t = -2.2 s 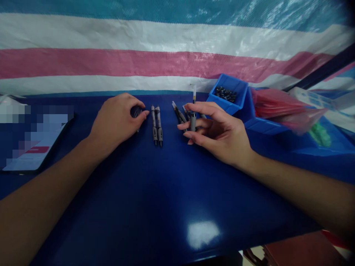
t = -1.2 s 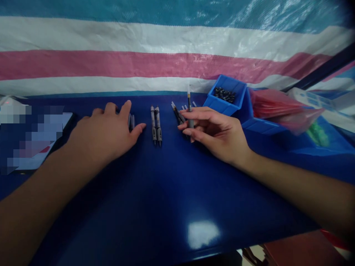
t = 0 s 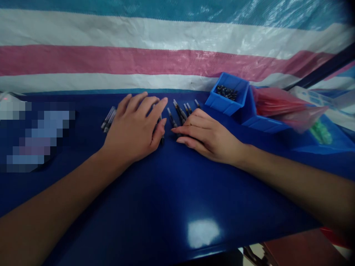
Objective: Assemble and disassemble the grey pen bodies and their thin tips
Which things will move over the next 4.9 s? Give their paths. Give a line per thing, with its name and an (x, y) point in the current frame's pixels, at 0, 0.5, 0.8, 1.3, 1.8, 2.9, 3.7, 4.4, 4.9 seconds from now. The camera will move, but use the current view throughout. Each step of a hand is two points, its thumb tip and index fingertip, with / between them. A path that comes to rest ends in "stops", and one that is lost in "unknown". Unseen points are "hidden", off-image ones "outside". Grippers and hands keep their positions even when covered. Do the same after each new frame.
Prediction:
grey pen grip with ink refill: (163, 136) (164, 133) (164, 131) (166, 128) (170, 133) (174, 132) (183, 125) (190, 128) (188, 129)
clear pen barrel: (160, 115) (160, 115) (162, 111) (160, 112) hidden hidden (176, 98) hidden hidden
left hand: (163, 121)/(171, 100) (164, 126)/(166, 120) (165, 126)/(165, 124) (156, 127)/(166, 125) (158, 125)/(169, 123) (162, 130)/(175, 126) (169, 127)/(185, 112) (176, 133)/(183, 123) (171, 130)/(178, 127)
right hand: (179, 146)/(170, 134) (180, 137)/(177, 132) (178, 155)/(169, 140) (179, 160)/(162, 145) (179, 150)/(168, 134) (179, 152)/(172, 144) (187, 149)/(179, 144) (196, 122)/(201, 135) (195, 130)/(195, 129)

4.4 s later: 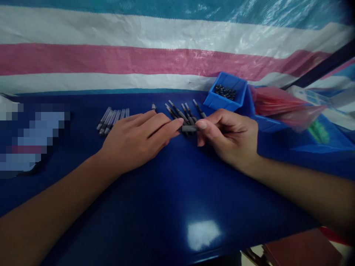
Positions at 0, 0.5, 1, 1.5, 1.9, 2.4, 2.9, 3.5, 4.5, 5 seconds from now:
grey pen grip with ink refill: (187, 129) (186, 129) (181, 128) (180, 126) (180, 127) (179, 127) (181, 126) (182, 121) (179, 130) (181, 130)
left hand: (174, 134)/(181, 123) (169, 131)/(176, 127) (174, 133)/(171, 129) (173, 132)/(170, 128) (172, 132)/(173, 125) (172, 133)/(171, 128) (169, 131)/(172, 126) (166, 129)/(172, 120) (173, 133)/(165, 131) (175, 134)/(170, 125)
right hand: (194, 123)/(199, 135) (193, 131)/(193, 129) (191, 132)/(190, 128) (188, 132)/(190, 126) (191, 128)/(187, 126) (189, 129)/(186, 126) (190, 124)/(188, 122) (194, 122)/(191, 117) (189, 139)/(178, 131) (192, 138)/(180, 126)

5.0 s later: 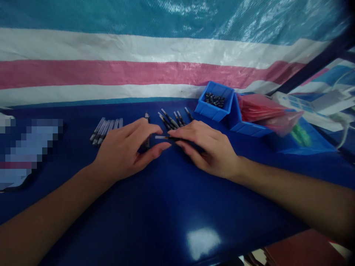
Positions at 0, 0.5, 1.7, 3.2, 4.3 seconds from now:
grey pen grip with ink refill: (171, 139) (187, 123) (182, 129) (200, 115) (190, 115)
clear pen barrel: hidden hidden (148, 117) (138, 116) (130, 110)
left hand: (165, 143)/(161, 134) (141, 117)/(147, 103) (151, 128)/(155, 97) (149, 123)/(159, 114) (153, 126)/(136, 73)
right hand: (181, 146)/(169, 135) (187, 135)/(189, 98) (179, 142)/(188, 99) (198, 119)/(188, 99) (187, 123)/(188, 116)

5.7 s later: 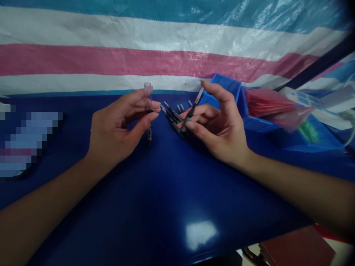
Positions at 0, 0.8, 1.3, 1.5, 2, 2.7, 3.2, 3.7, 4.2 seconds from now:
clear pen barrel: (149, 98) (147, 99) (147, 93) (150, 98) (155, 113) (146, 94) (152, 110) (146, 97) (156, 111)
left hand: (158, 116)/(157, 86) (157, 115)/(155, 94) (155, 116)/(146, 74) (160, 117)/(150, 78) (161, 120)/(156, 95) (154, 115)/(150, 76) (166, 124)/(155, 93) (157, 115)/(154, 81) (161, 118)/(154, 89)
right hand: (187, 129)/(199, 84) (186, 133)/(192, 82) (188, 127)/(191, 85) (187, 129)/(196, 77) (186, 131)/(197, 75) (185, 132)/(190, 88) (182, 137)/(191, 82) (184, 131)/(190, 91) (185, 127)/(188, 102)

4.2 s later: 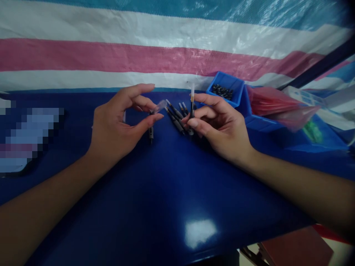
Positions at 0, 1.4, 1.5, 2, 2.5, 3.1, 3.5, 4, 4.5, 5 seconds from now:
grey pen grip with ink refill: (192, 111) (192, 115) (191, 117) (194, 120) (193, 114) (197, 113) (193, 112) (194, 110) (194, 110) (194, 113)
clear pen barrel: (159, 108) (147, 99) (151, 103) (154, 107) (148, 99) (154, 110) (154, 99) (153, 97) (157, 103) (159, 105)
left hand: (164, 116)/(158, 85) (159, 115)/(157, 79) (157, 114)/(157, 77) (166, 120)/(158, 85) (157, 113)/(158, 85) (165, 122)/(158, 110) (157, 111)/(165, 102) (162, 114)/(156, 77) (164, 120)/(160, 86) (167, 122)/(161, 84)
right hand: (188, 125)/(191, 99) (189, 128)/(199, 75) (188, 128)/(196, 79) (186, 135)/(192, 86) (189, 129)/(196, 77) (185, 134)/(201, 85) (185, 132)/(194, 96) (189, 123)/(193, 87) (190, 123)/(195, 82) (187, 128)/(192, 90)

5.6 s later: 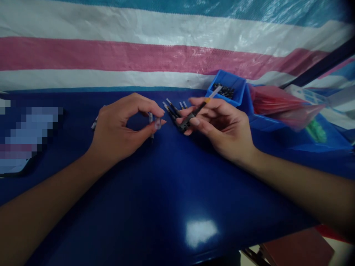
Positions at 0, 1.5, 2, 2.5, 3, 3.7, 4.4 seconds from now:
grey pen grip with ink refill: (197, 110) (188, 114) (183, 116) (179, 120) (175, 133) (178, 132) hidden
clear pen barrel: (158, 124) (127, 93) (127, 111) (130, 115) stops
assembled grey pen: (151, 124) (151, 124) (151, 124) (151, 124) (151, 124) (160, 125) (163, 128)
left hand: (161, 119)/(162, 116) (139, 94)/(136, 87) (139, 104)/(136, 102) (145, 106)/(144, 103) (153, 120)/(157, 118) (158, 131)/(168, 130) (159, 135)/(170, 136)
right hand: (190, 125)/(191, 100) (189, 126)/(182, 119) (181, 144)/(176, 125) (177, 153)/(170, 123) (176, 159)/(169, 145) (176, 144)/(172, 134) (177, 146)/(169, 134)

